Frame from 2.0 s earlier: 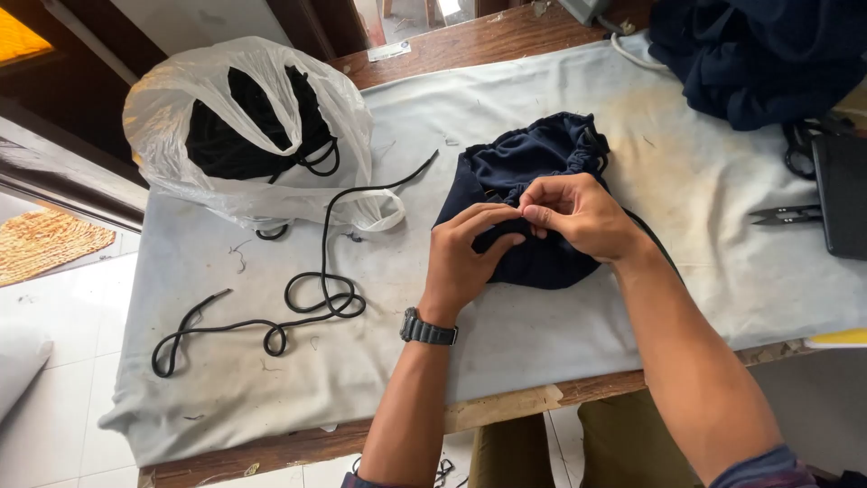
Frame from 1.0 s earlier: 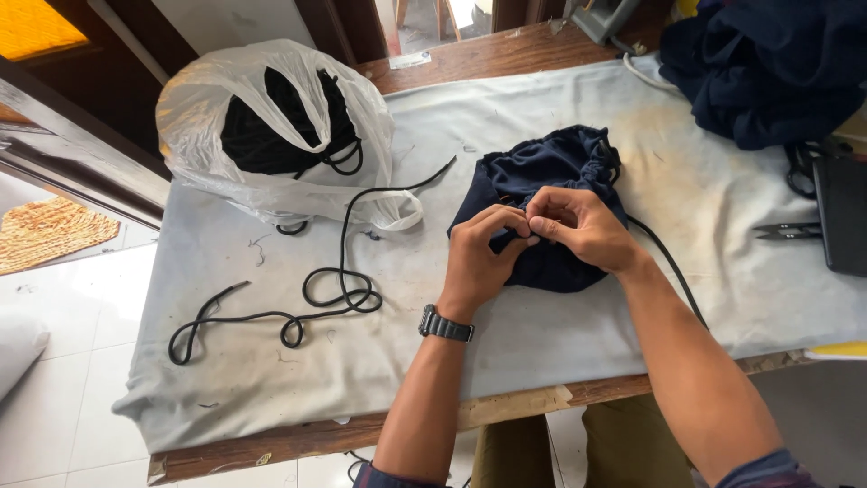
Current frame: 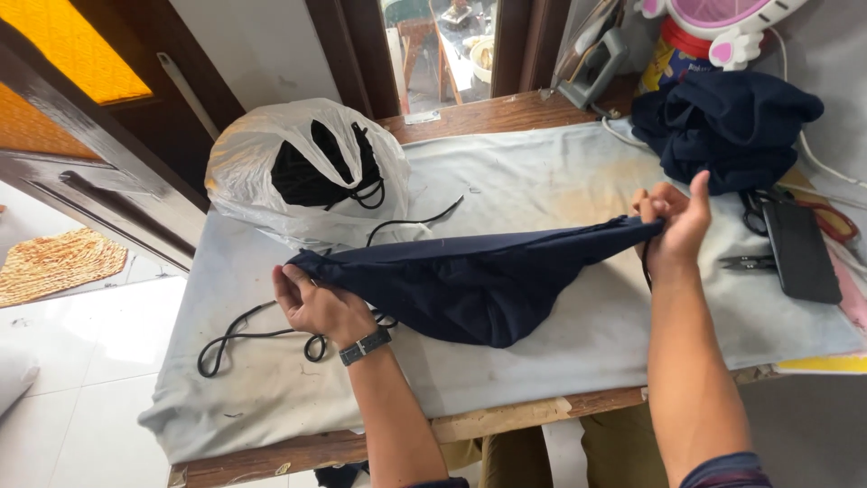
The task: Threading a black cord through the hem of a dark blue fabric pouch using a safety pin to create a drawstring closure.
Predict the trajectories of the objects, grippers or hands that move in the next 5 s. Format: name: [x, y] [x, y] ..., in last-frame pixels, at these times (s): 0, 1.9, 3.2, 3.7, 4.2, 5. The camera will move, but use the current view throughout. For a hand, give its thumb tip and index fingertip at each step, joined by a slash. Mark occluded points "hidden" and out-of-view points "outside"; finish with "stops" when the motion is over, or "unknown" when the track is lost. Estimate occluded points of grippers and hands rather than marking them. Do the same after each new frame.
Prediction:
dark blue fabric pouch: [474, 282] hidden [352, 478] [352, 478] [352, 478] hidden
dark blue fabric pouch: hidden hidden hidden hidden outside [475, 463]
black drawstring cord: [646, 267] [495, 485] hidden hidden hidden hidden
right hand: [709, 174]/[659, 215] [641, 381]/[634, 366] [532, 453]/[525, 449] [526, 461]/[517, 442] [523, 464]/[516, 450] [558, 467]/[544, 428]

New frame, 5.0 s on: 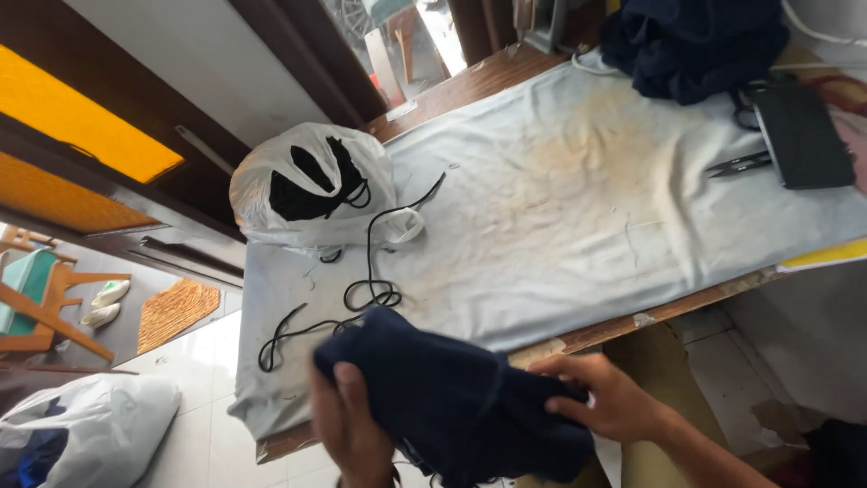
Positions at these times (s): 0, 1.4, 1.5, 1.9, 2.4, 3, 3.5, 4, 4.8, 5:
dark blue fabric pouch: [454, 400] [514, 182] [525, 203] [491, 257] [537, 213] [508, 190] [530, 165] [534, 164] [553, 171] [553, 173]
black drawstring cord: [370, 297] [370, 297] [370, 297] [370, 297] [370, 297] [370, 297] [370, 297] [370, 297] [390, 299] [374, 293]
left hand: [341, 368]/[344, 338] [455, 181]/[464, 187] [452, 186]/[464, 193] [409, 193]/[424, 189] [467, 222]/[458, 206] [419, 197]/[433, 199] [432, 200]/[448, 198] [483, 191]/[471, 175] [458, 203]/[465, 199] [473, 191]/[479, 184]
right hand: [546, 397]/[530, 365] [542, 120]/[545, 123] [542, 134]/[548, 120] [513, 245]/[484, 164] [613, 95]/[613, 76] [532, 128]/[524, 126] [471, 219]/[466, 211] [457, 220]/[454, 220] [438, 198]/[428, 202] [455, 164]/[449, 161]

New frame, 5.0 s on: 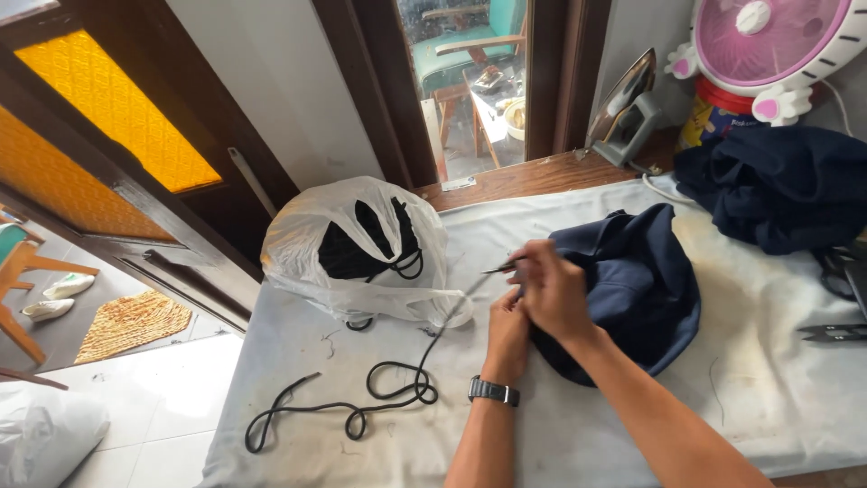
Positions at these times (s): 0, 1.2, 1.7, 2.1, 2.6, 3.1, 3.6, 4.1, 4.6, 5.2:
dark blue fabric pouch: [620, 291] [621, 280] [624, 279] [626, 275] [625, 276] [626, 278] [624, 273] [624, 272] [627, 273] [630, 277]
left hand: [526, 288]/[535, 282] [526, 300]/[514, 279] [527, 291]/[516, 275] [523, 288]/[514, 274] [527, 289]/[514, 276] [546, 305]/[524, 269] [533, 301]/[526, 266] [542, 297]/[529, 277] [550, 298]/[542, 286] [546, 299]/[535, 273]
right hand: [528, 263]/[522, 258] [542, 282]/[537, 279] [543, 284]/[538, 278] [550, 282]/[545, 282] [542, 288]/[548, 291] [546, 286]/[550, 292] [547, 285]/[548, 289] [551, 281]/[553, 286] [549, 280]/[557, 296] [551, 284]/[551, 281]

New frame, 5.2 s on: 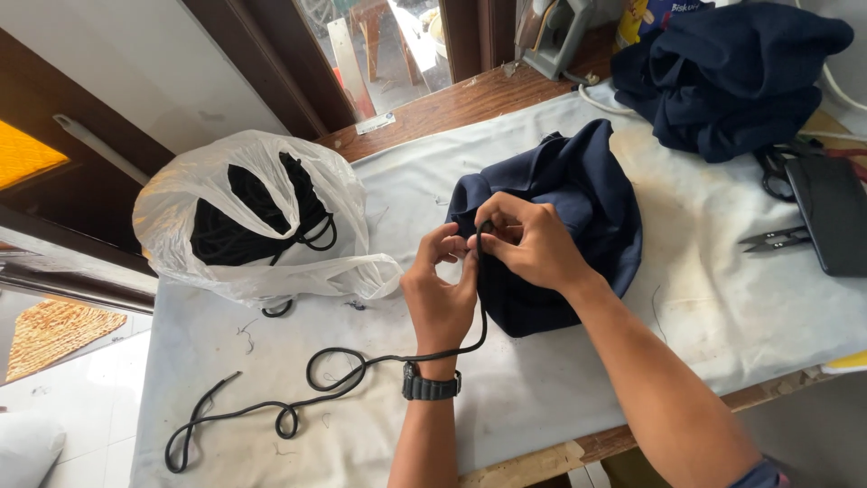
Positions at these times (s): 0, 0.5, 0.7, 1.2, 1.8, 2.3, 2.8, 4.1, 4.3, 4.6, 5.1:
left hand: [474, 252]/[456, 224] [465, 249]/[456, 221] [464, 246]/[457, 220] [471, 250]/[461, 222] [471, 245]/[455, 225] [477, 245]/[459, 224] [457, 243]/[454, 236] [463, 243]/[439, 218] [463, 241]/[445, 230] [493, 259]/[488, 259] [478, 263]/[474, 265]
right hand: [477, 233]/[478, 230] [473, 231]/[471, 235] [475, 230]/[472, 240] [471, 229]/[474, 237] [473, 226]/[467, 219] [472, 236]/[466, 241] [467, 248]/[462, 238] [477, 248]/[487, 261] [480, 243]/[498, 263] [486, 234]/[500, 260] [485, 238]/[504, 263]

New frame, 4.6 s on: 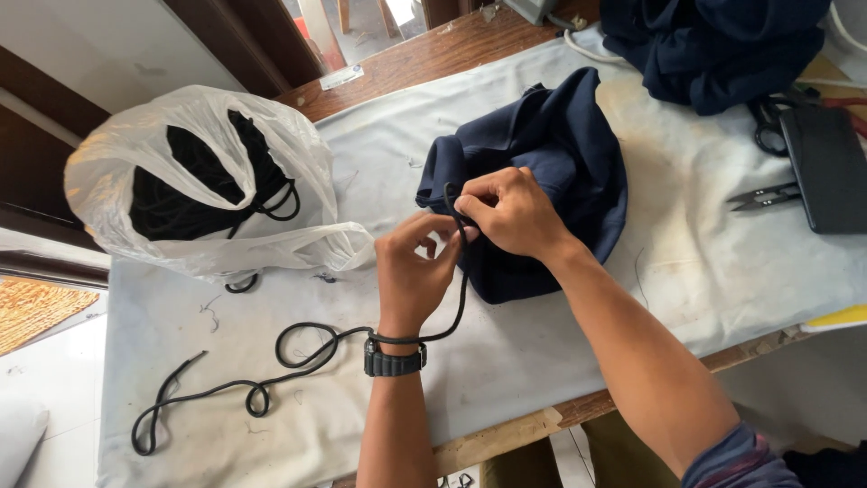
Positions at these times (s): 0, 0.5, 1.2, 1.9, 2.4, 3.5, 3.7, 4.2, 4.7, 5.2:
left hand: [471, 226]/[465, 227] [456, 231]/[452, 234] [457, 223]/[453, 234] [456, 222]/[454, 226] [455, 226]/[455, 228] [453, 218]/[454, 225] [461, 222]/[460, 232] [432, 212]/[437, 226] [418, 287]/[392, 195] [443, 221]/[437, 209]
right hand: [464, 199]/[480, 228] [464, 204]/[484, 231] [454, 202]/[443, 203] [454, 201]/[446, 192] [456, 201]/[448, 192] [462, 202]/[449, 209] [460, 204]/[455, 211] [440, 228]/[445, 218] [478, 177]/[471, 172] [450, 212]/[440, 205]

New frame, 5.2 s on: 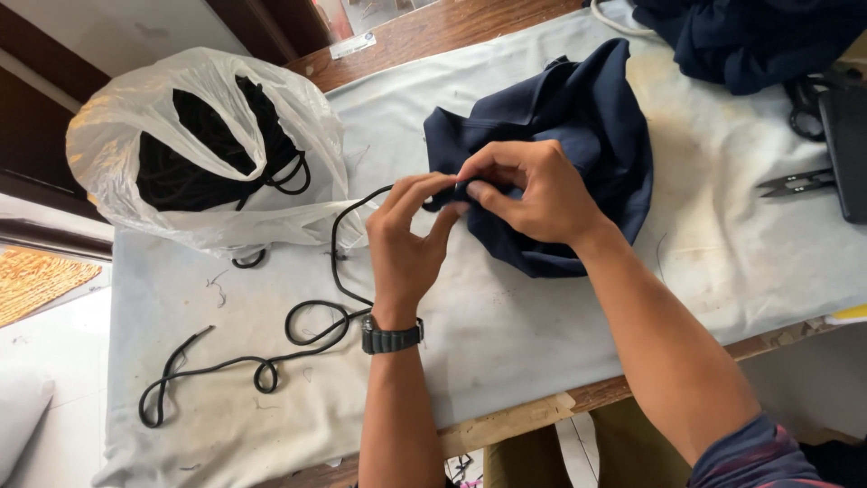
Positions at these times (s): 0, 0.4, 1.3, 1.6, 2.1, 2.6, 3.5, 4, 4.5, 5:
left hand: [462, 198]/[457, 184] [432, 186]/[438, 178] [454, 188]/[460, 178] [446, 182]/[443, 181] [456, 185]/[450, 175] [460, 192]/[462, 193] [447, 186]/[448, 184] [456, 191]/[457, 190] [451, 191]/[454, 191] [463, 196]/[472, 187]
right hand: [470, 188]/[459, 180] [481, 169]/[465, 166] [466, 187]/[470, 194] [468, 184]/[478, 193] [467, 180]/[472, 193] [469, 186]/[473, 190] [478, 176]/[477, 179] [468, 189]/[471, 195] [466, 194]/[471, 199] [468, 191]/[480, 200]

